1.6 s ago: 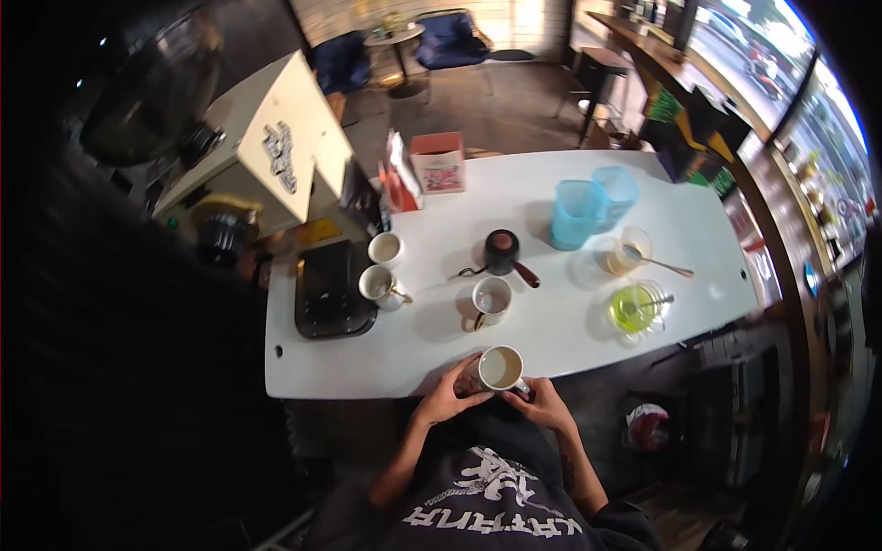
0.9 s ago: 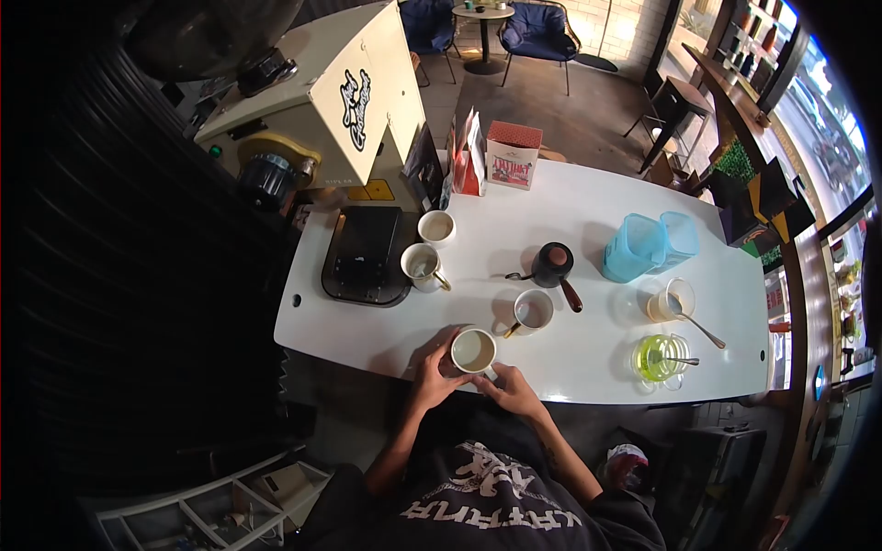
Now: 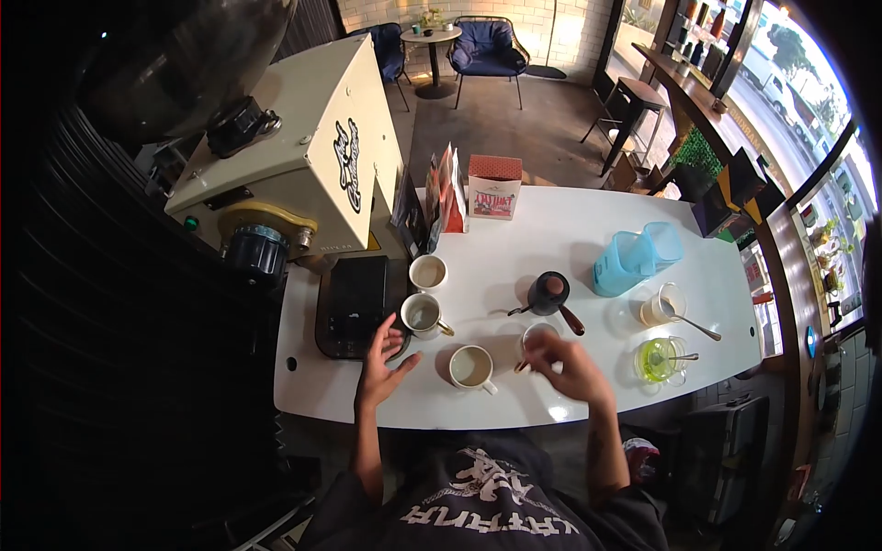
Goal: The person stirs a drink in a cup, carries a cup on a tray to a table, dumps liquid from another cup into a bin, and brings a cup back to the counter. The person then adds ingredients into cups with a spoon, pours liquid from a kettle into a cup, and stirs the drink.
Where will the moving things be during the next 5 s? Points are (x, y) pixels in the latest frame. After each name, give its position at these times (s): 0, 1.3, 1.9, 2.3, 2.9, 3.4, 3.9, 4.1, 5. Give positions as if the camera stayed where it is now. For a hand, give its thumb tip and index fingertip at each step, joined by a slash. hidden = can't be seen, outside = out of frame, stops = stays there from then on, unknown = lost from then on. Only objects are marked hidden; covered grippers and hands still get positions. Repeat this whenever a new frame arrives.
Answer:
white mug with white handle: (470, 368) (470, 368) (470, 368) (470, 368) (470, 368) (470, 368) (473, 367) (471, 364) (437, 279)
tall white mug with gold handle: (422, 315) (440, 302) (495, 233) (504, 227) stops
short white cup with ornate handle: (429, 274) (482, 264) (542, 240) stops
left hand: (422, 358)/(395, 316) (460, 317)/(435, 276) (508, 254)/(503, 213) (513, 248)/(513, 210) (516, 250)/(519, 212) (480, 348)/(472, 299) (493, 385)/(476, 330) (489, 379)/(473, 327) (456, 285)/(434, 264)
right hand: (527, 358)/(526, 347) (495, 287)/(477, 247) (550, 263)/(541, 224) (551, 256)/(534, 222) (543, 256)/(523, 220) (576, 327)/(588, 288) (525, 370)/(556, 319) (524, 369)/(555, 319) (522, 362)/(557, 321)

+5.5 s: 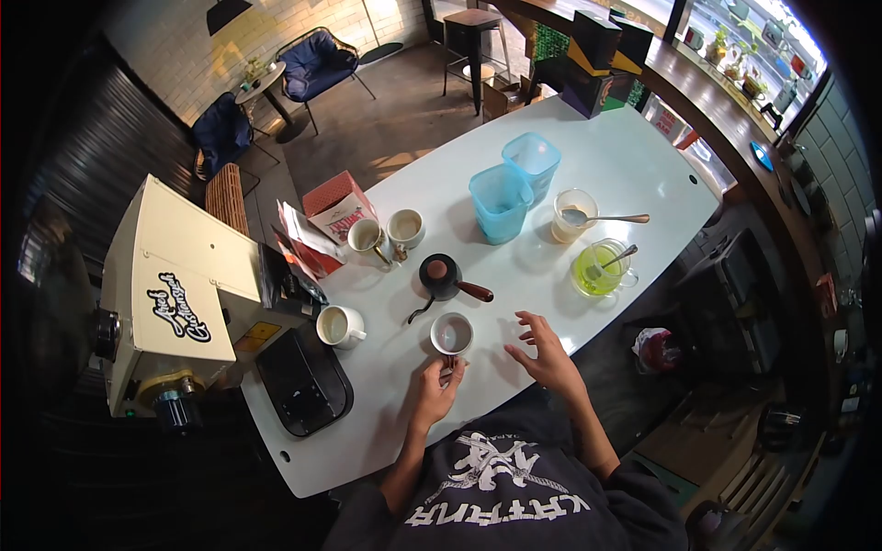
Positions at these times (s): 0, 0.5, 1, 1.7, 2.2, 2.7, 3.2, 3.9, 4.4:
patterned cup with white interior: (451, 335) (468, 338) (496, 337) (528, 296) (533, 288) (540, 277) stops
left hand: (464, 363)/(462, 362) (474, 367)/(463, 360) (502, 360)/(485, 353) (549, 312)/(527, 308) (555, 295)/(518, 269) (559, 284)/(527, 256) stops
right hand: (505, 349)/(518, 314) (536, 341)/(547, 316) (612, 322)/(615, 314) (645, 231)/(649, 215) (627, 229)/(623, 211) (625, 215)/(617, 217) (638, 210)/(627, 212) (652, 205)/(637, 208) (641, 235)/(631, 228)

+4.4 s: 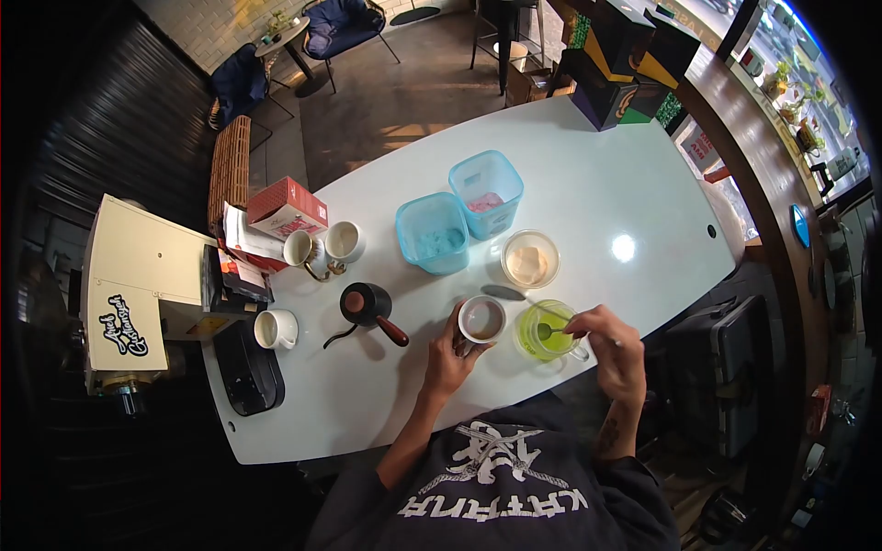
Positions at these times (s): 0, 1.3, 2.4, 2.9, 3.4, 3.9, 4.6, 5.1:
patterned cup with white interior: (481, 320) (481, 321) (482, 320) (482, 321) (482, 322) (480, 321) (457, 370) (375, 396)
large long metal spoon: (547, 310) (559, 271) (566, 306) (575, 291) (563, 274) stops
left hand: (492, 341)/(464, 298) (493, 344)/(464, 299) (492, 343)/(468, 301) (495, 343)/(468, 301) (492, 343)/(467, 302) (487, 345)/(464, 302) (478, 386)/(450, 349) (398, 400)/(364, 381)
right hand: (586, 333)/(572, 324) (576, 275)/(571, 278) (606, 315)/(597, 309) (609, 304)/(601, 302) (590, 277)/(583, 277) (588, 308)/(599, 281) (529, 332)/(525, 323) (405, 353)/(374, 305)

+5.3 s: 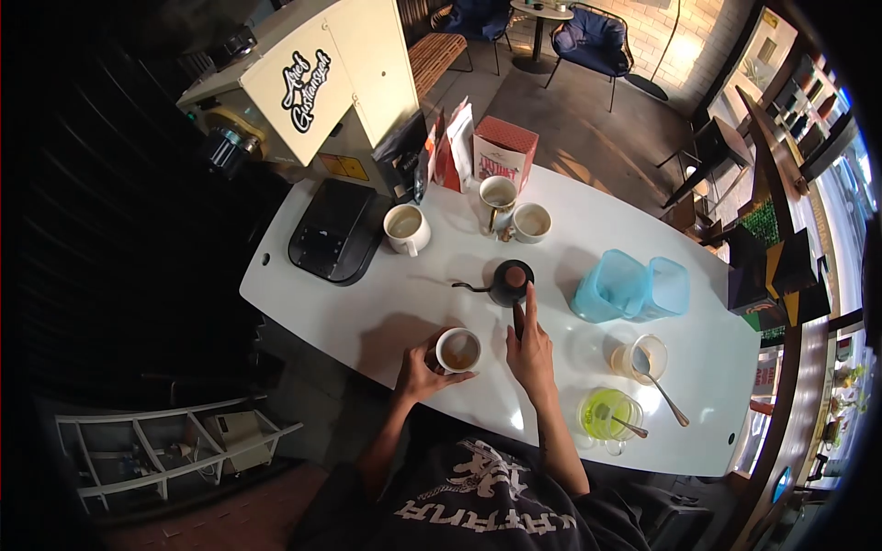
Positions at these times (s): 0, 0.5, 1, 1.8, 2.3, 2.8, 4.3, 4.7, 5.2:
patterned cup with white interior: (458, 351) (443, 324) stops
black gooseneck kettle: (511, 282) (511, 281) (523, 296) (522, 313) (534, 308) (532, 304) (540, 301) (532, 306) (532, 307)
left hand: (473, 372)/(457, 335) (453, 349)/(445, 304) (452, 346)/(449, 298) stops
right hand: (511, 331)/(536, 283) (513, 315)/(526, 270) (525, 332)/(539, 284) (526, 357)/(521, 301) (536, 354)/(535, 296) (536, 351)/(533, 292) (540, 350)/(541, 291) (536, 352)/(533, 297) (534, 356)/(533, 299)

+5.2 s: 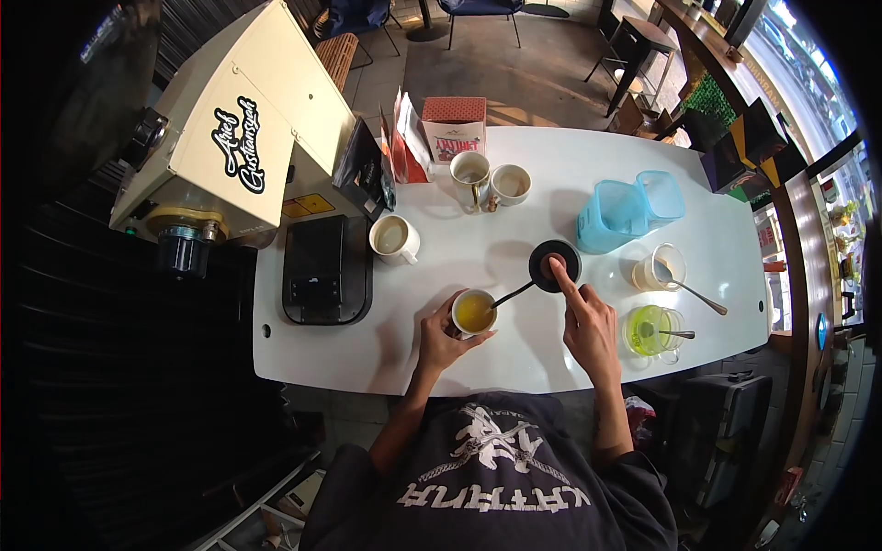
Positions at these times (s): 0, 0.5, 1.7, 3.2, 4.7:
patterned cup with white interior: (473, 313) (473, 313) (473, 312) (538, 342) (596, 342)
black gooseneck kettle: (554, 266) (550, 265) (547, 278) (586, 273) (586, 273)
small metal spoon: (668, 332) (668, 332) (668, 332) (668, 332) (645, 348)
left hand: (492, 332)/(471, 290) (491, 331)/(470, 290) (492, 332)/(471, 289) (548, 363)/(548, 320) (602, 364)/(606, 318)
right hand: (573, 309)/(556, 260) (570, 308)/(550, 258) (565, 312)/(574, 256) (686, 341)/(701, 341) (656, 355)/(664, 350)

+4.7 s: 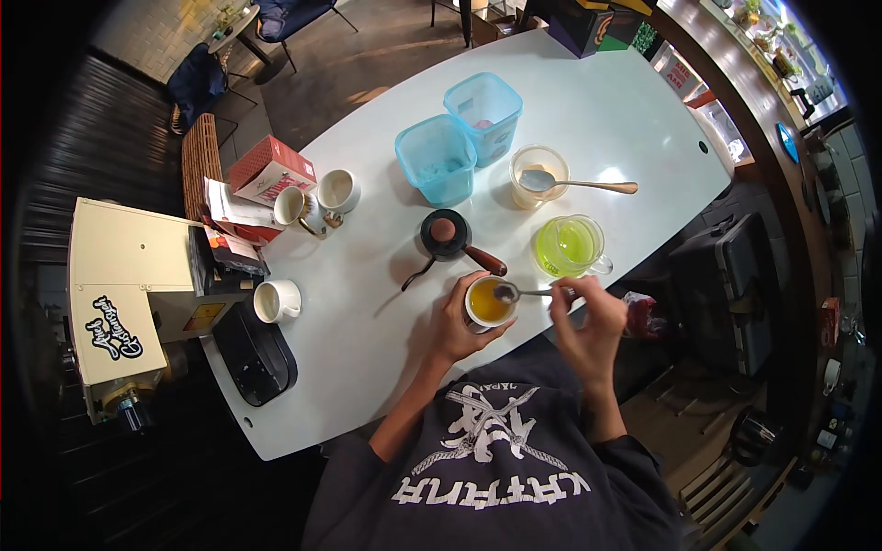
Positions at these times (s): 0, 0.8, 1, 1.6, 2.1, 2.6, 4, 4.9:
small metal spoon: (531, 292) (495, 305) (502, 290) (502, 290) (495, 306) (488, 308) (484, 312) (500, 288)
right hand: (548, 295)/(553, 286) (502, 313)/(495, 303) (513, 303)/(506, 291) (518, 309)/(506, 293) (515, 325)/(499, 308) (508, 328)/(489, 312) (501, 325)/(487, 314) (509, 301)/(504, 291)

